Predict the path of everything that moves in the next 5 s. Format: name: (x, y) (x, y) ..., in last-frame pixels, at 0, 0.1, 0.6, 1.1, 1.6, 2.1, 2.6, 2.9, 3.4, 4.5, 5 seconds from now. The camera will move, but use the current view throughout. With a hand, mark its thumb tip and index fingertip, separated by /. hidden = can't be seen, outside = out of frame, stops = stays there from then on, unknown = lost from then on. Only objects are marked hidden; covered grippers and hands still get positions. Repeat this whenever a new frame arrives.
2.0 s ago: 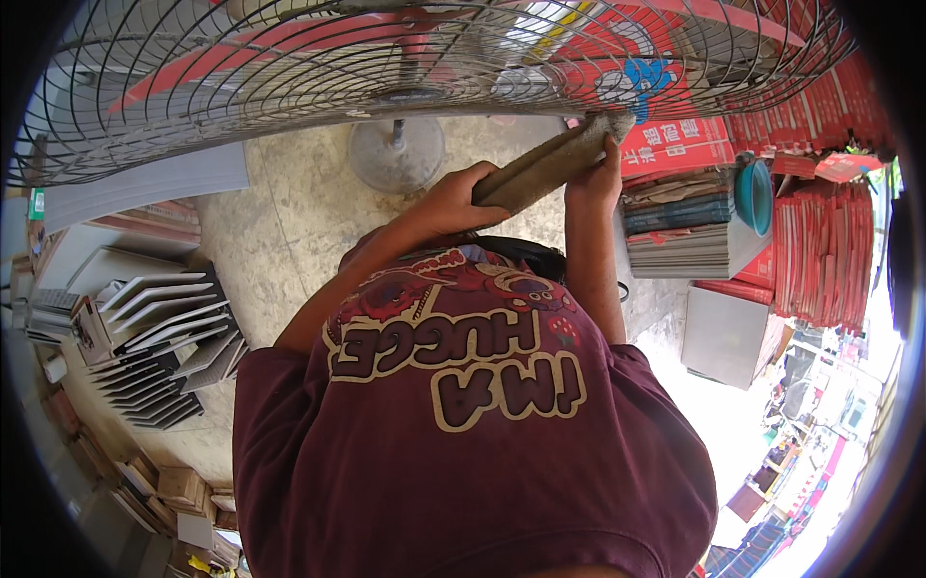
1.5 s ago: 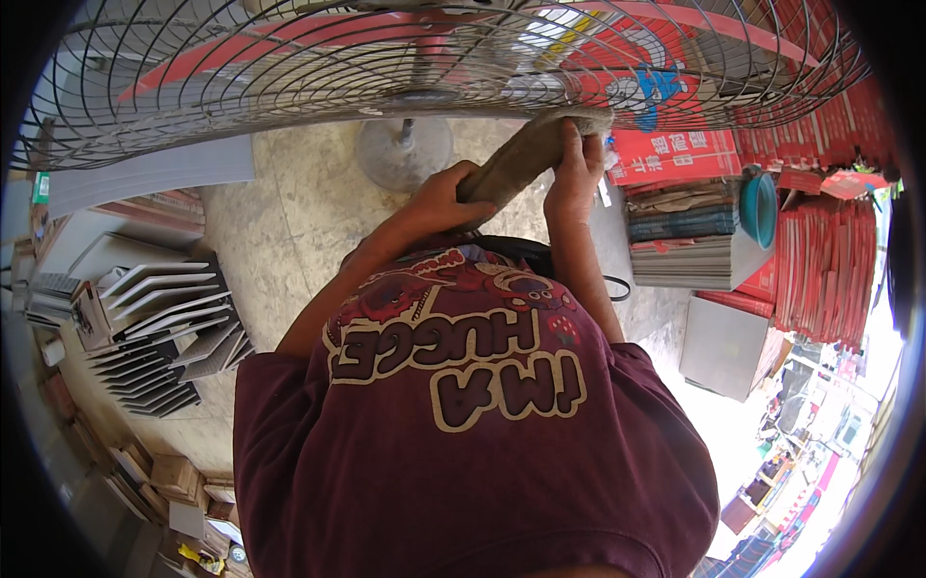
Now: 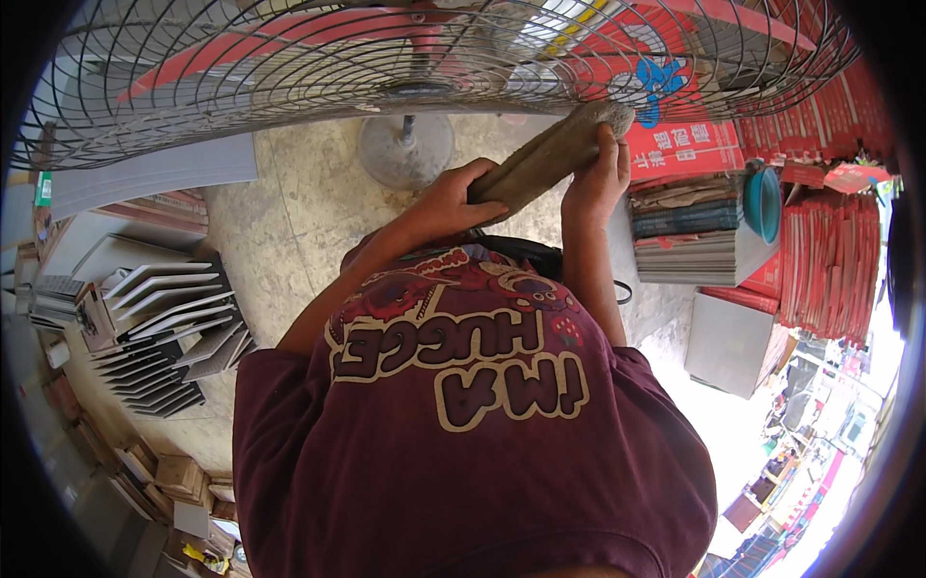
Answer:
gray-brown cleaning rag: (547, 158) (555, 154) (553, 142) (520, 133) (494, 127) (567, 130) (474, 134) (460, 130) (438, 131) (417, 124) (369, 159)
left hand: (505, 210)/(503, 181) (511, 210)/(508, 181) (507, 208)/(502, 178) (494, 192)/(485, 164) (495, 193)/(487, 158) (511, 207)/(513, 166) (493, 192)/(480, 149) (486, 198)/(479, 151) (462, 181)/(448, 137) (393, 120)/(394, 109) (326, 127)/(329, 123)
right hand: (611, 131)/(604, 127) (624, 126)/(619, 120) (604, 119)/(615, 111) (540, 117)/(564, 111) (509, 127)/(530, 103) (620, 117)/(637, 100) (485, 132)/(496, 111) (473, 136)/(485, 107) (455, 128)/(464, 98) (410, 189)/(410, 160) (398, 205)/(401, 191)

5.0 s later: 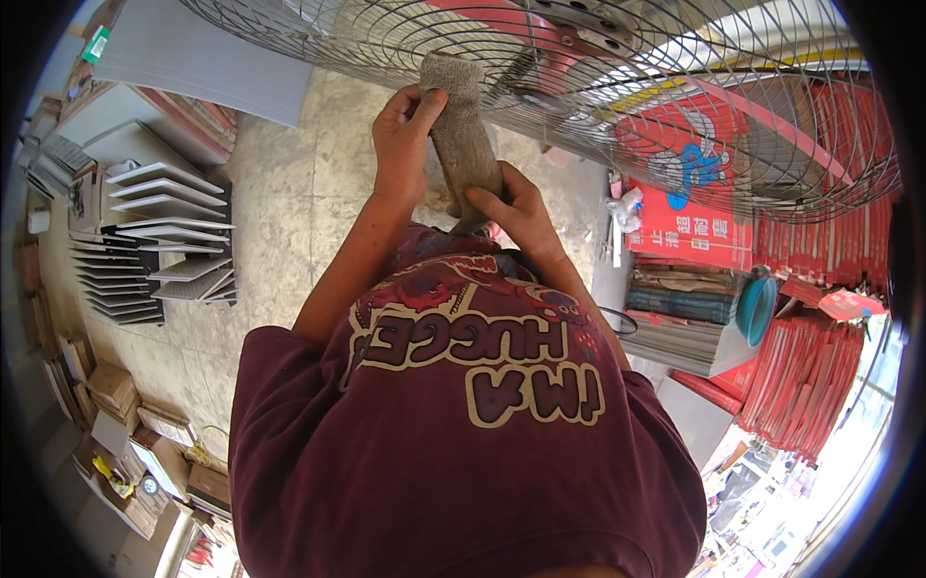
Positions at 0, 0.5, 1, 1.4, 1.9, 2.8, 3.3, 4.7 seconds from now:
gray-brown cleaning rag: (463, 142) (418, 135) (461, 143) (419, 134) (391, 127) (416, 127) (408, 138) (351, 76)
left hand: (439, 95)/(440, 92) (378, 84)/(371, 77) (441, 85)/(438, 79) (385, 72)/(381, 68) (338, 66)/(333, 62) (358, 70)/(354, 60) (350, 84)/(355, 93) (346, 75)/(330, 70)
right hand: (472, 194)/(474, 183) (455, 194)/(454, 174) (475, 196)/(478, 188) (445, 204)/(445, 190) (437, 200)/(441, 193) (454, 185)/(458, 171) (458, 186)/(462, 162) (457, 182)/(452, 168)

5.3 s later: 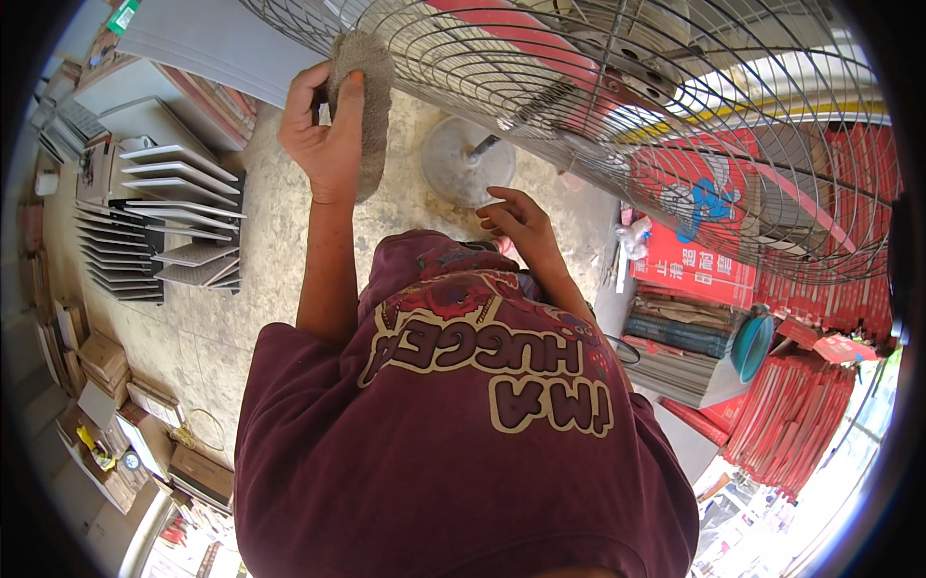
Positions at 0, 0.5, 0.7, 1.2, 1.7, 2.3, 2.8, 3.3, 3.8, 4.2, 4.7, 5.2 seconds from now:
gray-brown cleaning rag: (368, 108) (451, 101) (514, 132) (440, 110) (398, 124) (500, 144) (495, 132) (513, 162) (504, 155) (495, 168) (521, 166) (522, 185)
left hand: (359, 78)/(343, 67) (466, 103)/(452, 89) (515, 147)/(513, 131) (423, 101)/(419, 90) (389, 97)/(381, 95) (504, 139)/(493, 124) (494, 128)/(485, 112) (508, 147)/(507, 128) (498, 142)/(503, 134) (496, 172)/(501, 170) (515, 187)/(517, 178) (519, 201)/(520, 190)
right hand: (495, 210)/(491, 194) (497, 213)/(492, 197) (495, 212)/(491, 196) (495, 213)/(490, 196) (497, 213)/(494, 197) (497, 212)/(492, 195) (503, 202)/(505, 179) (520, 192)/(547, 157) (525, 170)/(518, 139) (515, 167)/(523, 132) (540, 177)/(552, 138) (545, 182)/(558, 147)

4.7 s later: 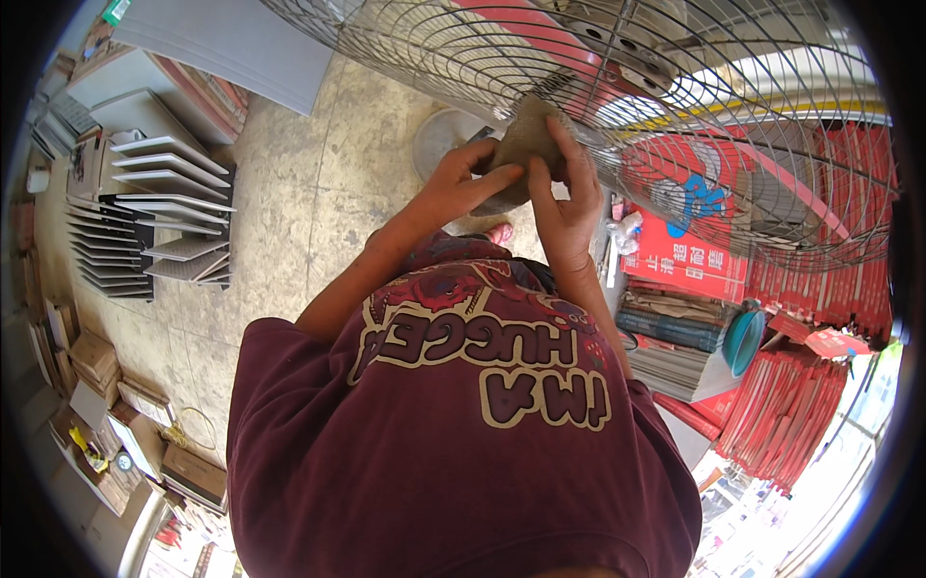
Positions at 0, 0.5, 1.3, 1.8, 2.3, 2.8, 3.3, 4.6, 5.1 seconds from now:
gray-brown cleaning rag: (521, 152) (521, 172) (555, 172) (532, 178) (535, 165) (557, 181) (567, 195) (627, 228) (632, 236)
left hand: (514, 172)/(515, 165) (517, 187)/(518, 177) (541, 210)/(538, 196) (527, 208)/(524, 192) (526, 206)/(529, 178) (538, 221)/(536, 204) (545, 229)/(541, 215) (604, 255)/(599, 234) (611, 263)/(605, 247)
right hand: (540, 162)/(553, 123) (545, 168)/(557, 133) (575, 177)/(592, 146) (553, 175)/(560, 144) (554, 177)/(559, 148) (581, 182)/(599, 153) (595, 190)/(613, 166) (651, 229)/(668, 209) (655, 234)/(670, 215)

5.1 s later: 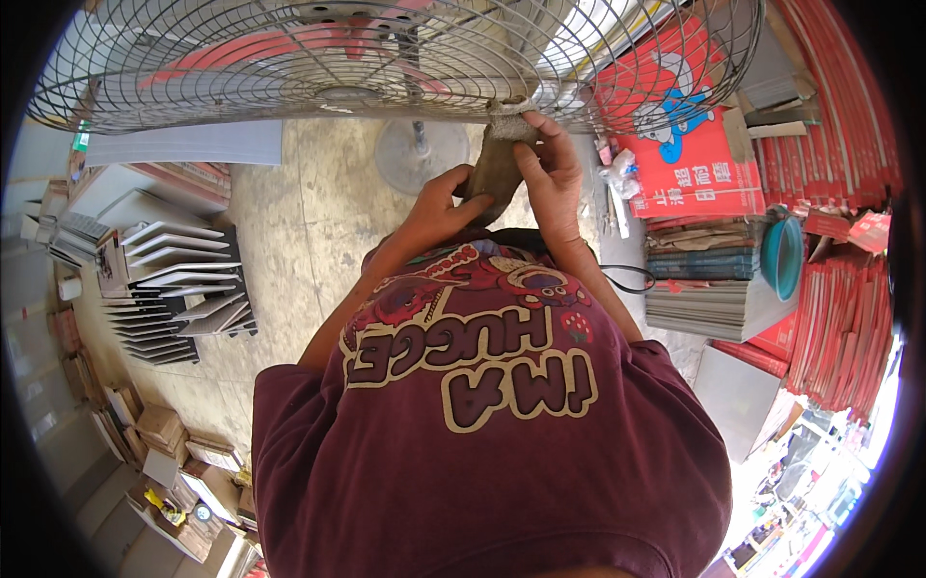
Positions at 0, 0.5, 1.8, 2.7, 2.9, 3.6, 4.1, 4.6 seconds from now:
gray-brown cleaning rag: (498, 162) (513, 169) (516, 168) (483, 157) (481, 165) (474, 161) (444, 152) (443, 163)
left hand: (489, 200)/(483, 186) (500, 206)/(493, 193) (499, 201)/(491, 190) (486, 203)/(483, 187) (483, 204)/(478, 189) (477, 186)/(473, 172) (456, 176)/(454, 164) (439, 167)/(440, 161)
right hand: (520, 148)/(529, 118) (538, 154)/(547, 124) (539, 149)/(549, 132) (503, 154)/(503, 126) (497, 150)/(498, 123) (490, 150)/(486, 120) (461, 146)/(453, 116) (457, 162)/(450, 131)

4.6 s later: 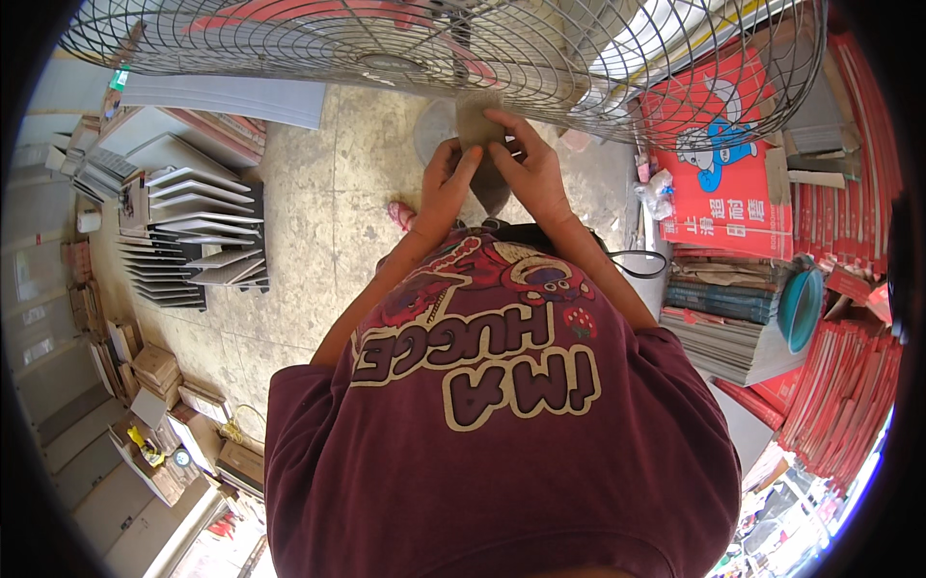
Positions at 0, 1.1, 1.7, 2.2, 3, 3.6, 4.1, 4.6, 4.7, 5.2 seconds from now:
gray-brown cleaning rag: (480, 147) (496, 134) (467, 135) (430, 133) (509, 151) (524, 162) (564, 165) (606, 163) (601, 164) (571, 167)
left hand: (476, 150)/(478, 146) (502, 114)/(488, 101) (462, 104)/(459, 96) (411, 101)/(409, 97) (508, 125)/(509, 118) (516, 143)/(518, 136) (524, 164)/(520, 148) (528, 176)/(523, 160) stops
right hand: (495, 149)/(492, 117) (503, 177)/(505, 163) (502, 196)/(499, 174) (507, 192)/(504, 171) (533, 152)/(542, 131) (539, 157)/(541, 132) (588, 155)/(597, 136) (625, 169)/(642, 153) (622, 167)/(637, 151) (594, 156)/(602, 141)

